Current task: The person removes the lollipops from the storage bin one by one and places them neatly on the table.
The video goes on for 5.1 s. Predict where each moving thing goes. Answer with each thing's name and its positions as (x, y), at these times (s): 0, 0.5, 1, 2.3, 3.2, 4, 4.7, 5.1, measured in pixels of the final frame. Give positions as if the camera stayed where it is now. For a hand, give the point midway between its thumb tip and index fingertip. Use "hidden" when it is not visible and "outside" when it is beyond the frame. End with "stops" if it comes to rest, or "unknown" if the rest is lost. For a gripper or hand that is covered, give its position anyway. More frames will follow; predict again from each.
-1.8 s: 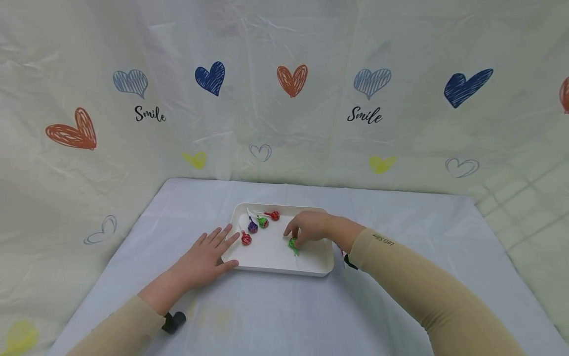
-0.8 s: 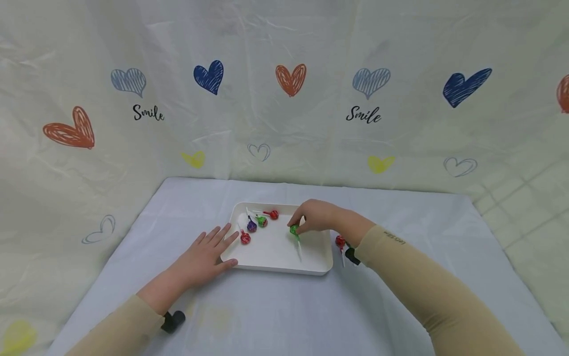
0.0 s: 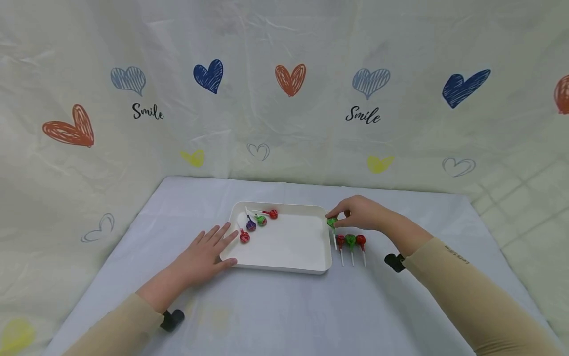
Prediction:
green lollipop: (332, 223) (370, 236) (372, 243) (371, 245) (371, 245) (371, 245) hidden hidden
right hand: (338, 224) (376, 235) (379, 242) (368, 240) (366, 242) (360, 229) (317, 218) (293, 217)

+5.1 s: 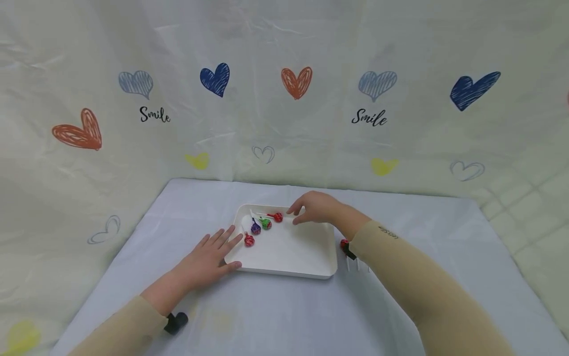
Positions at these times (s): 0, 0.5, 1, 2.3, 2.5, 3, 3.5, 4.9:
red lollipop: (277, 217) (277, 217) (277, 216) (296, 232) (298, 235) (300, 234) (300, 234) (304, 226)
right hand: (298, 220) (288, 222) (286, 220) (304, 236) (305, 236) (307, 233) (307, 236) (311, 227)

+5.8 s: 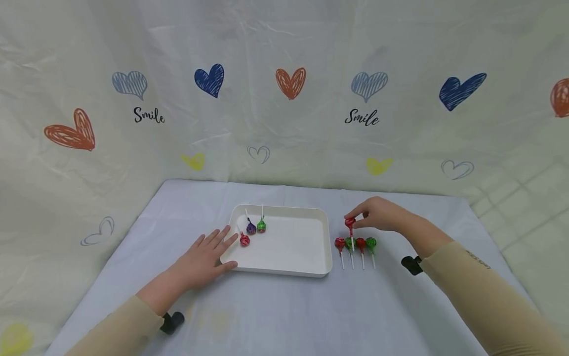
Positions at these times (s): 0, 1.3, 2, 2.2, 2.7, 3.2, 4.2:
red lollipop: (349, 223) (381, 244) stops
right hand: (357, 225) (387, 246) (387, 238) (383, 235) (359, 227) (323, 224) (276, 224)

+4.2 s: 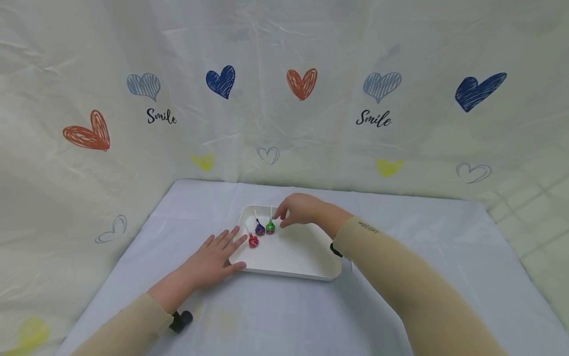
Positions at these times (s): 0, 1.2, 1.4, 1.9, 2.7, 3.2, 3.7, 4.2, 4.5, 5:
green lollipop: (270, 226) (276, 228) (279, 232) (285, 238) (289, 240) (285, 241) (281, 248) (284, 249) (289, 247) (289, 247)
right hand: (285, 225) (282, 235) (285, 239) (291, 243) (300, 239) (296, 244) (289, 249) (291, 249) (296, 246) (296, 243)

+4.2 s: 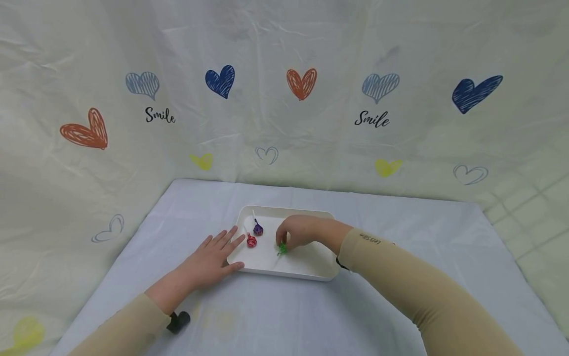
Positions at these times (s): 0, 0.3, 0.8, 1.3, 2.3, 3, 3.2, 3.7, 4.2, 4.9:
green lollipop: (283, 249) (288, 247) (288, 247) (288, 248) (288, 248) (296, 230) (305, 225) (346, 229) (394, 243) (401, 252)
right hand: (290, 249) (295, 246) (295, 243) (294, 245) (294, 248) (302, 230) (312, 225) (353, 229) (400, 243) (408, 251)

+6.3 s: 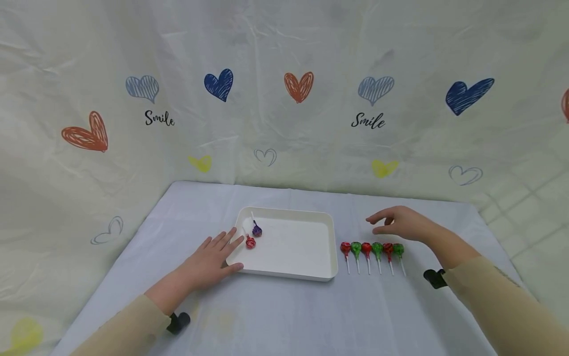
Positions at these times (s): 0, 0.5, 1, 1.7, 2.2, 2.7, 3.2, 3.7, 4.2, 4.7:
purple lollipop: (257, 230) (257, 230) (257, 230) (257, 230) (257, 231) (259, 231) (271, 235) (278, 239) stops
right hand: (376, 229) (339, 223) (301, 226) (277, 231) (265, 234) (264, 237) (279, 241) (287, 243) stops

